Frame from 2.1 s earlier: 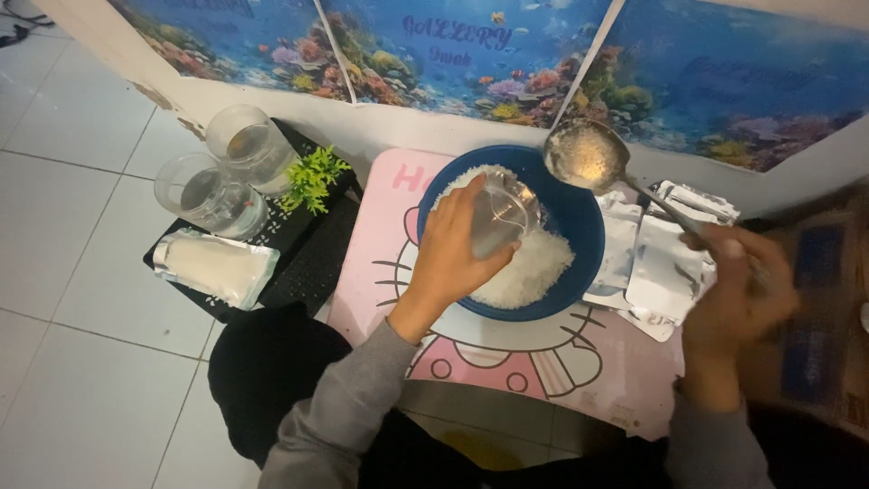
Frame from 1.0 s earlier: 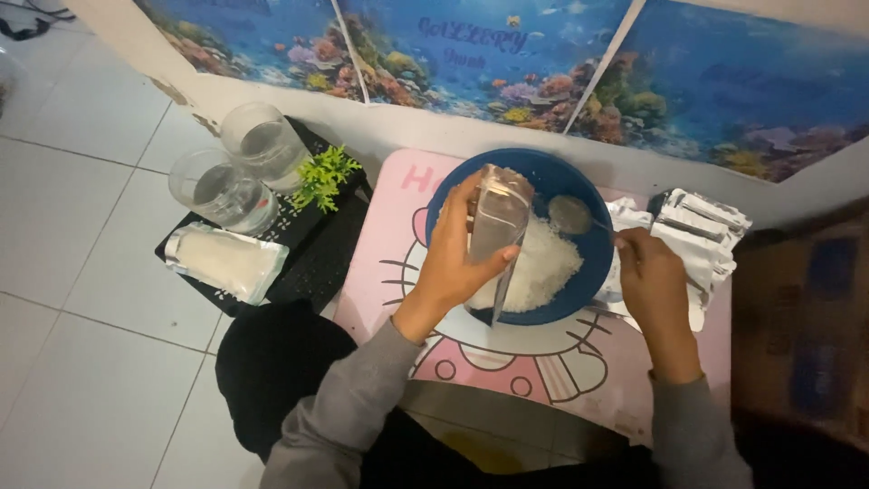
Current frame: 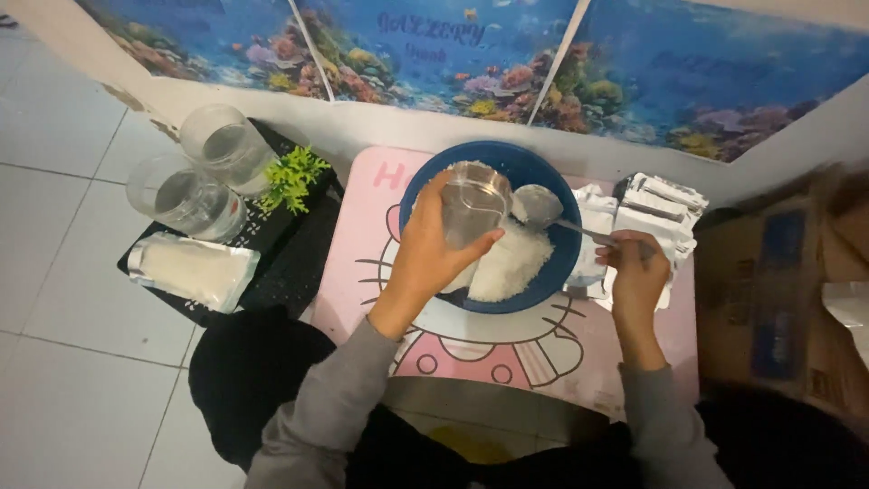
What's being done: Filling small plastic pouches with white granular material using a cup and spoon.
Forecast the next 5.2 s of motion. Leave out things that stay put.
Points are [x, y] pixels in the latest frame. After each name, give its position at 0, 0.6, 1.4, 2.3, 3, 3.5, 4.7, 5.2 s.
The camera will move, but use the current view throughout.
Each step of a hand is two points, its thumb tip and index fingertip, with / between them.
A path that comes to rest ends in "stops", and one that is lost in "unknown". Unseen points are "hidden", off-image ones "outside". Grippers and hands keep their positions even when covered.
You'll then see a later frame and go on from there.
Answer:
clear-fronted foil pouch: [472, 211] [484, 211] [488, 217] [483, 220] [485, 218] [485, 219] [482, 218] [443, 198]
large metal spoon: [577, 228] [599, 209] [611, 216] [603, 221] [603, 225] [599, 225] [599, 224] [585, 212]
left hand: [507, 233]/[451, 171] [503, 237]/[463, 175] [506, 245]/[468, 180] [506, 244]/[471, 180] [507, 244]/[474, 180] [504, 246]/[472, 180] [503, 243]/[467, 178] [464, 215]/[405, 161]
right hand: [627, 237]/[614, 235] [666, 236]/[668, 233] [702, 243]/[691, 245] [686, 247]/[667, 246] [685, 254]/[668, 250] [672, 262]/[656, 258] [675, 278]/[657, 274] [615, 227]/[606, 224]

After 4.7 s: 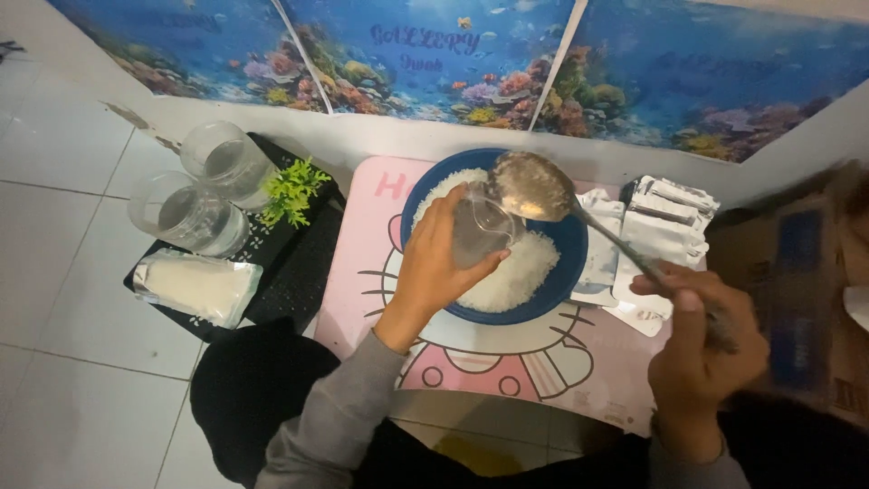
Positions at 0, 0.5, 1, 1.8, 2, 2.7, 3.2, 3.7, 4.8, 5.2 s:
clear-fronted foil pouch: [483, 228] [443, 208] [423, 217] [438, 216] [438, 217] [449, 221] [450, 221] [453, 240] [486, 229] [525, 226]
large metal spoon: [604, 232] [590, 219] [586, 218] [546, 213] [551, 221] [564, 234] [551, 231] stops
left hand: [506, 253]/[467, 187] [465, 225]/[403, 172] [444, 236]/[384, 189] [455, 236]/[412, 177] [454, 235]/[412, 176] [463, 244]/[424, 184] [469, 246]/[429, 184] [477, 268]/[432, 200] [500, 269]/[473, 182] [540, 268]/[515, 179]
right hand: [686, 288]/[667, 285] [622, 233]/[613, 230] [614, 236]/[602, 229] [568, 235]/[559, 232] [575, 241]/[565, 235] [590, 252]/[579, 246] [577, 252]/[569, 244] [570, 250]/[562, 246] [559, 250]/[555, 241] [565, 252]/[564, 256]

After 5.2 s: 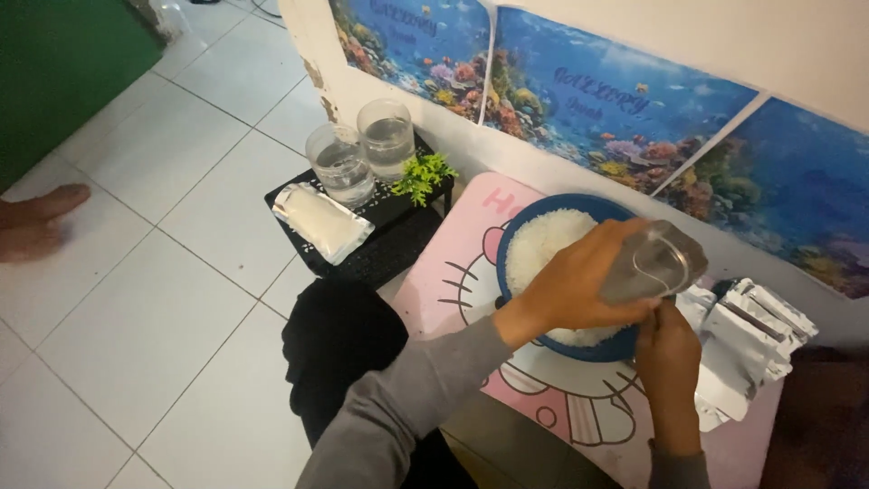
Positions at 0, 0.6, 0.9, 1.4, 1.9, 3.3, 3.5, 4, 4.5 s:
clear-fronted foil pouch: [652, 264] [598, 221] [585, 232] [577, 230] [576, 237] [577, 240] [580, 247] stops
large metal spoon: [642, 285] [645, 276] [645, 289] [644, 292] [641, 293] [679, 297] [673, 290] [664, 290] [659, 288]
left hand: [654, 302]/[656, 223] [599, 252]/[595, 180] [591, 267]/[575, 196] [583, 260]/[568, 189] [577, 274]/[568, 195] [586, 271]/[573, 203] [589, 276]/[578, 210] stops
right hand: [651, 314]/[647, 317] [664, 284]/[663, 277] [667, 304]/[660, 304] [662, 316]/[664, 306] [658, 319]/[658, 308] [703, 326]/[697, 314] [696, 320]/[690, 308] [690, 318]/[684, 306] [680, 316]/[675, 306]

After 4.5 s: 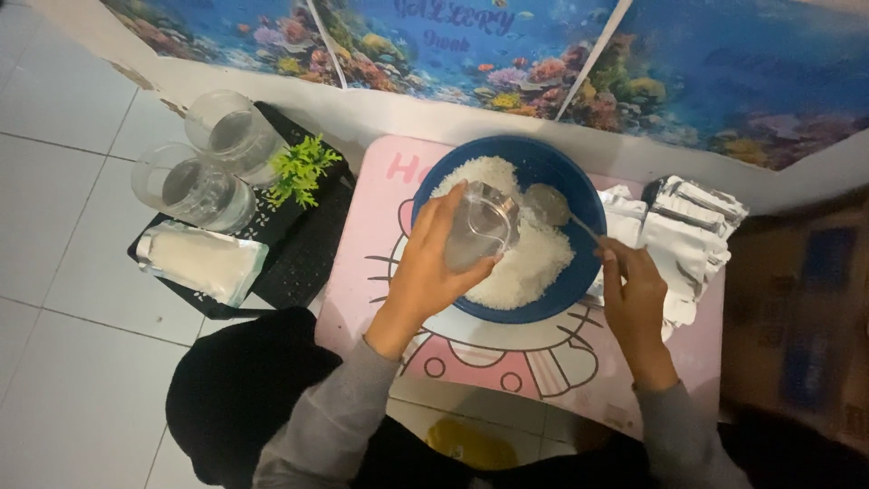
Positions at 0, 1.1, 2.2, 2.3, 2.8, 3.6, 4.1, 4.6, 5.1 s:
clear-fronted foil pouch: [481, 227] [485, 227] [498, 227] [498, 227] [494, 224] stops
large metal spoon: [582, 225] [583, 226] [645, 223] [644, 230] [636, 227] [630, 228] [624, 228] [627, 224] [636, 233]
left hand: [499, 257]/[465, 184] [505, 257]/[468, 181] [510, 256]/[485, 185] [512, 256]/[483, 185] [509, 256]/[479, 183] [509, 252]/[475, 182] [508, 252]/[475, 181] [509, 255]/[475, 179] [513, 249]/[482, 178]
right hand: [609, 250]/[603, 240] [610, 248]/[602, 242] [730, 259]/[709, 255] [728, 262]/[709, 256] [720, 265]/[696, 258] [715, 265]/[692, 258] [704, 266]/[681, 262] [709, 264]/[686, 254] [722, 268]/[700, 261]

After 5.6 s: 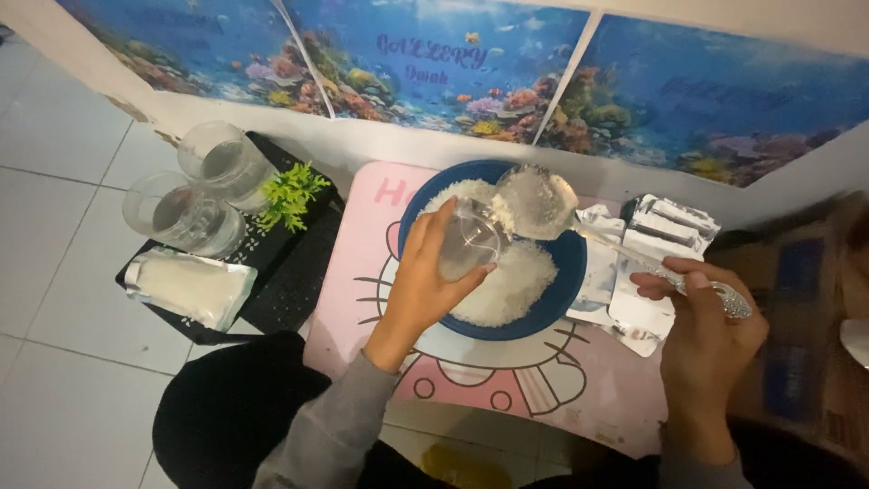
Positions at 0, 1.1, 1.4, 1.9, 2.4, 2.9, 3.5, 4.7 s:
clear-fronted foil pouch: [471, 239] [469, 236] [468, 238] [469, 238] [455, 234] [449, 246] [494, 269] [501, 273]
large metal spoon: [608, 243] [590, 243] [583, 246] [585, 263] [596, 236] [565, 261] [570, 286] [570, 286]
left hand: [491, 268]/[457, 200] [489, 265]/[451, 196] [489, 265]/[453, 197] [487, 266]/[452, 198] [480, 262]/[432, 194] [479, 272]/[412, 197] [518, 305]/[461, 216] [526, 316]/[471, 225]
right hand: [693, 274]/[673, 272] [677, 282]/[655, 272] [675, 285]/[654, 268] [672, 298]/[652, 282] [674, 277]/[662, 264] [608, 263]/[647, 242] [489, 350]/[493, 296] [488, 349]/[504, 284]

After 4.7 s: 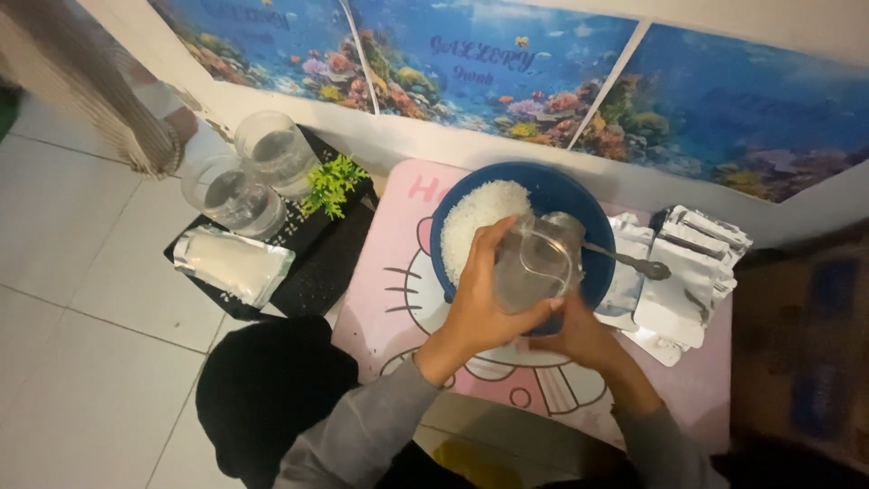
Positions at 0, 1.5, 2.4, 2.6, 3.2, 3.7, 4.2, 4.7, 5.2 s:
clear-fronted foil pouch: [535, 266] [562, 251] [563, 235] [575, 245] [506, 251] [466, 229] [476, 234] [480, 233] [487, 238]
large metal spoon: [607, 254] [607, 254] [607, 254] [607, 254] [607, 254] [607, 254] [597, 237] [573, 198] [566, 221]
left hand: [562, 303]/[514, 214] [541, 313]/[541, 253] [535, 304]/[538, 250] [545, 302]/[524, 232] [551, 283]/[464, 209] [495, 253]/[443, 185] [506, 263]/[457, 192] [505, 259]/[461, 193] [512, 266]/[471, 194]
right hand: [515, 342]/[534, 281] [552, 303]/[567, 254] [547, 305]/[544, 261] [543, 296]/[548, 263] [499, 313]/[510, 284] [631, 267]/[674, 255] [631, 241]/[632, 235] [584, 201]/[582, 194] [596, 242]/[588, 233]

